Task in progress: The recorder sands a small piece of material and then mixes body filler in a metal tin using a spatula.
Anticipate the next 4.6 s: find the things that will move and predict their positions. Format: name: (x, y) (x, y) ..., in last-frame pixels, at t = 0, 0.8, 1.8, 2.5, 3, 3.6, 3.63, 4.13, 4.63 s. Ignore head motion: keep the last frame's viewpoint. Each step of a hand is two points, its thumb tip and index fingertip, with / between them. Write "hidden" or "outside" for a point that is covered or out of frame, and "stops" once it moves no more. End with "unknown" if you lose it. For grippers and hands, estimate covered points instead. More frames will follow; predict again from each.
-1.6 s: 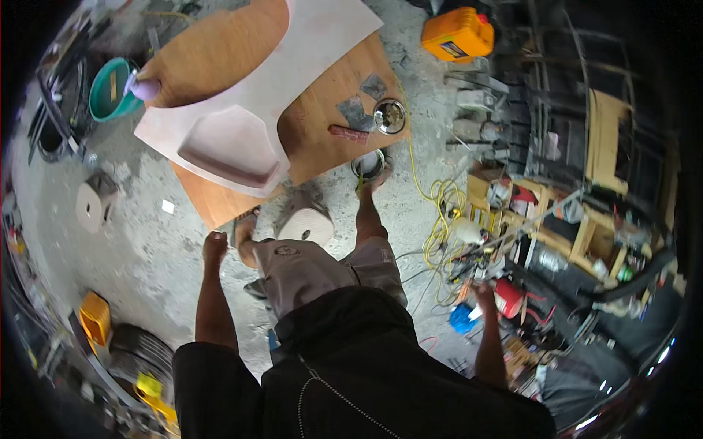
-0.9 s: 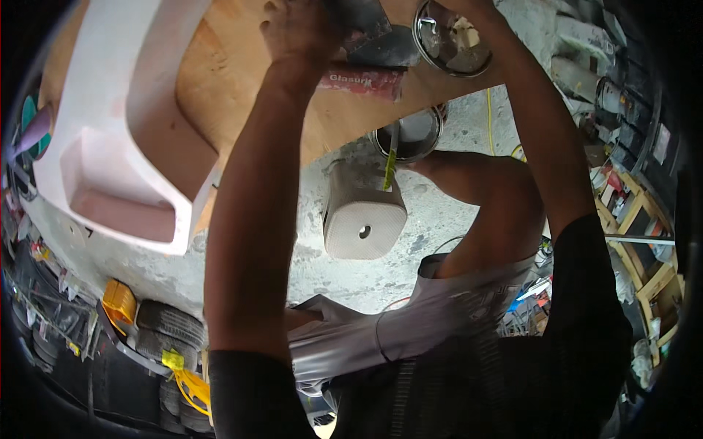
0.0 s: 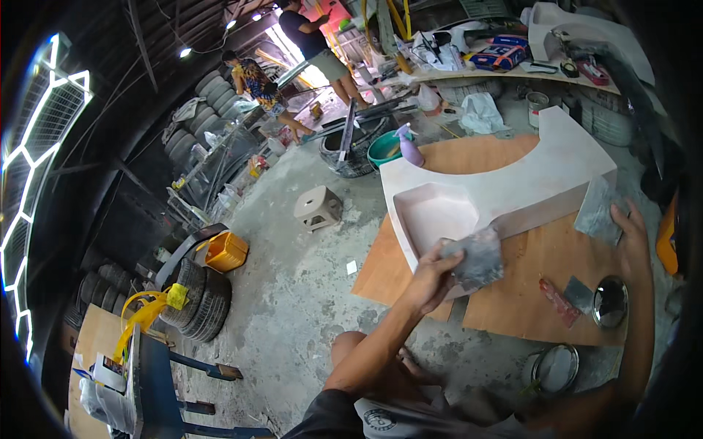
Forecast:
dark metal spreader with pink filler residue: (476, 259) (458, 329) (444, 337) (452, 341) (453, 326) (443, 338) (441, 338) (437, 351) (442, 358)
light gray metal spreader: (601, 211) (488, 341) (482, 339) (486, 334) (476, 343) (462, 353) (460, 355) (462, 359) (471, 352)
left hand: (460, 247)/(460, 246) (461, 328)/(468, 312) (445, 344)/(456, 326) (447, 339)/(467, 322) (447, 327)/(462, 304) (444, 328)/(475, 328) (449, 336)/(476, 331) (465, 364)/(475, 343) (465, 376)/(475, 356)
right hand: (614, 205)/(609, 193) (497, 340)/(498, 336) (485, 340)/(492, 341) (485, 338)/(486, 331) (478, 342)/(481, 335) (463, 356)/(469, 348) (462, 358)/(468, 350) (459, 366)/(467, 356) (470, 362)/(474, 352)

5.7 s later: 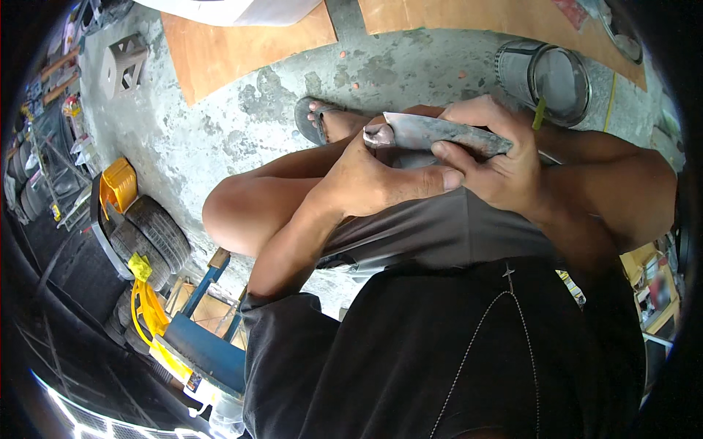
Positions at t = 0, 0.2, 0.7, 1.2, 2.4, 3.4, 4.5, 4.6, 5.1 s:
dark metal spreader with pink filler residue: (382, 143) (382, 143) (372, 124) (384, 101) (352, 129) (367, 138) (357, 134) (356, 131) (353, 126)
light gray metal spreader: (443, 136) (442, 135) (447, 122) (423, 122) (387, 169) (417, 124) (384, 206) (385, 201) (382, 185)
left hand: (459, 181)/(455, 125) (457, 182)/(456, 126) (420, 109)/(437, 98) (381, 93)/(433, 79) (328, 80)/(367, 91) (334, 95)/(338, 110) (331, 95)/(337, 114) (329, 95)/(340, 111) (347, 87)/(351, 97)
right hand: (443, 148)/(445, 120) (444, 149)/(444, 121) (438, 141)/(423, 94) (441, 134)/(427, 111) (391, 223)/(357, 217) (420, 139)/(399, 106) (392, 195)/(355, 172) (392, 194)/(355, 164) (394, 177)/(348, 156)

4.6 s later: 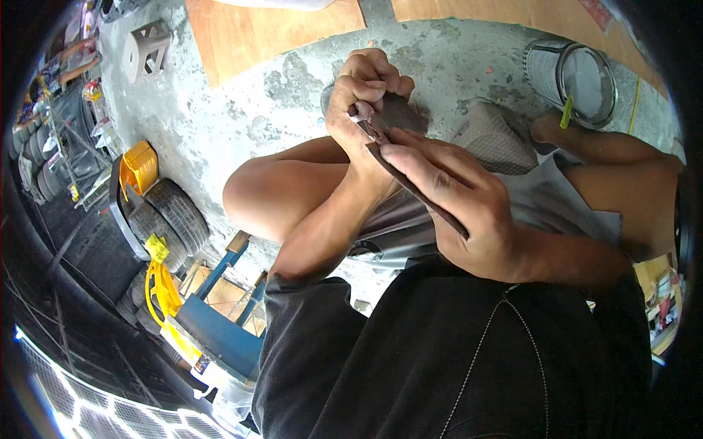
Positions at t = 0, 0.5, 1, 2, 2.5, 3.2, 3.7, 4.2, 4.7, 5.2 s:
dark metal spreader with pink filler residue: (390, 117) (386, 112) (375, 114) (387, 134) (372, 139) (372, 141) (356, 138) (363, 142) (354, 129) (374, 140)
light gray metal spreader: (417, 189) (414, 173) (407, 181) (434, 133) (419, 182) (419, 199) (421, 176) (412, 202) (403, 196) (430, 172)
left hand: (364, 79)/(374, 97) (382, 74)/(386, 84) (375, 69)/(377, 89) (364, 64)/(376, 83) (353, 49)/(365, 107) (360, 66)/(365, 117) (283, 55)/(340, 114) (361, 93)/(370, 75) (353, 89)/(355, 69) (349, 82)/(367, 105)
right hand: (423, 183)/(390, 149) (425, 166)/(383, 141) (421, 167)/(378, 129) (444, 138)/(392, 110) (414, 197)/(378, 179) (421, 187)/(384, 161) (432, 183)/(393, 161) (421, 187)/(374, 160) (427, 170)/(364, 145) (428, 172)/(386, 127)

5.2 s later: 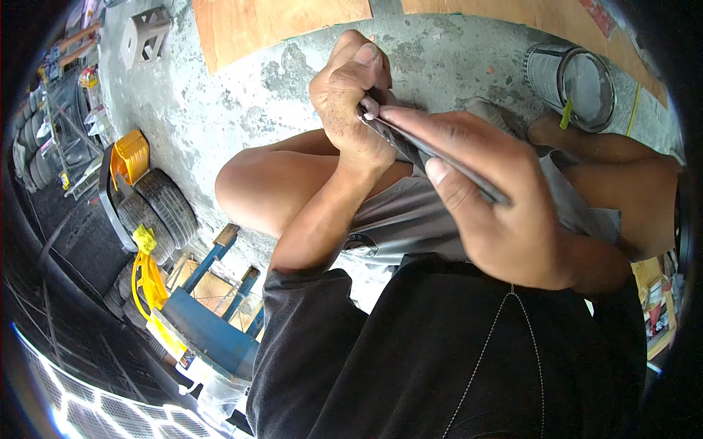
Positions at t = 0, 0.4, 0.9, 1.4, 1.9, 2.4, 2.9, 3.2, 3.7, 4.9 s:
dark metal spreader with pink filler residue: (380, 125) (385, 126) (400, 134) (414, 142) (362, 124) (354, 95) (374, 95) (403, 126) hidden hidden
light gray metal spreader: (439, 157) (450, 135) (470, 145) (472, 177) (469, 126) (443, 107) (459, 92) (466, 143) (454, 141) (475, 134)
left hand: (358, 65)/(374, 90) (328, 31)/(371, 82) (398, 61)/(399, 94) (353, 42)/(386, 99) (262, 37)/(351, 92) (242, 48)/outside (242, 52)/(420, 18) (463, 134)/(475, 97) (462, 180)/(474, 133) (488, 163)/(516, 131)
right hand: (438, 158)/(396, 110) (456, 148)/(417, 101) (465, 152)/(431, 102) (464, 150)/(420, 108) (479, 136)/(456, 98) (452, 106)/(434, 85) (468, 93)/(461, 55) (467, 142)/(457, 107) (466, 150)/(450, 112) (469, 145)/(455, 115)

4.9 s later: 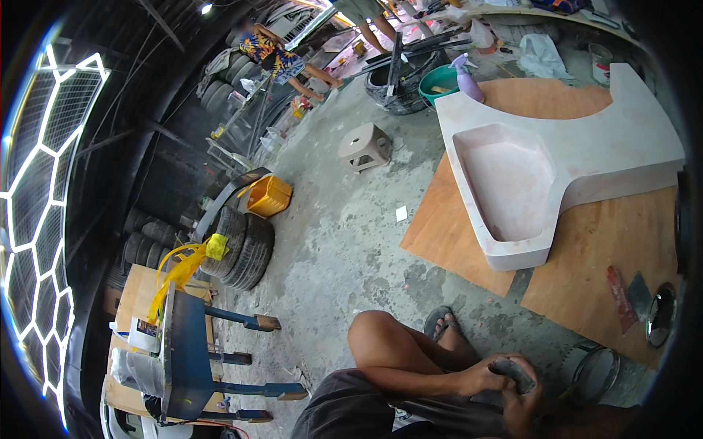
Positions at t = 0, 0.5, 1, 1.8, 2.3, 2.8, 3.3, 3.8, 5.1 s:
dark metal spreader with pink filler residue: hidden (497, 359) (489, 341) (491, 348) (490, 350) (490, 349) (493, 330) (476, 350) (475, 363)
light gray metal spreader: (512, 373) (518, 363) (516, 357) (514, 358) (513, 358) (514, 357) (517, 356) (474, 381) (485, 376)
left hand: (510, 387)/(532, 377) (499, 316)/(539, 329) (494, 315)/(531, 307) (501, 314)/(537, 325) (500, 307)/(533, 329) (504, 310)/(532, 328) (480, 281)/(524, 310) (494, 320)/(522, 330) (500, 330)/(523, 347)
right hand: (506, 377)/(509, 361) (517, 363)/(522, 348) (520, 361)/(529, 349) (521, 358)/(528, 345) (518, 358)/(526, 345) (519, 358)/(522, 348) (522, 364)/(525, 346) (469, 404)/(463, 391) (486, 394)/(479, 381)

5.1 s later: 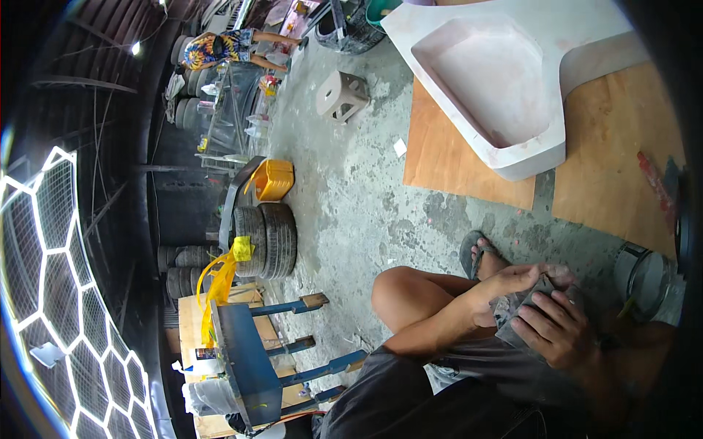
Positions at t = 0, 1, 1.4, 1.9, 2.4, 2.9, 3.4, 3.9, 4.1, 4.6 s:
dark metal spreader with pink filler residue: (512, 307) hidden hidden hidden (516, 323) (511, 327) (506, 331) (518, 310) (507, 332) (520, 313)
light gray metal spreader: (527, 318) (516, 357) (513, 366) (511, 368) (523, 344) (528, 359) (516, 349) (511, 352) (516, 346) (510, 355)
left hand: (532, 263)/(565, 276) (539, 328)/(549, 311) (527, 341)/(545, 321) (525, 342)/(541, 320) (528, 309)/(554, 279) (533, 323)/(548, 309) (517, 314)/(553, 287) (507, 321)/(540, 288) (511, 319)/(549, 287) (502, 333)/(544, 298)
right hand: (531, 339)/(521, 326) (518, 365)/(517, 352) (513, 372)/(509, 360) (509, 374)/(508, 359) (522, 354)/(510, 342) (511, 376)/(505, 358) (509, 356)/(499, 347) (501, 364)/(490, 353) (508, 356)/(496, 348) (498, 366)/(488, 356)

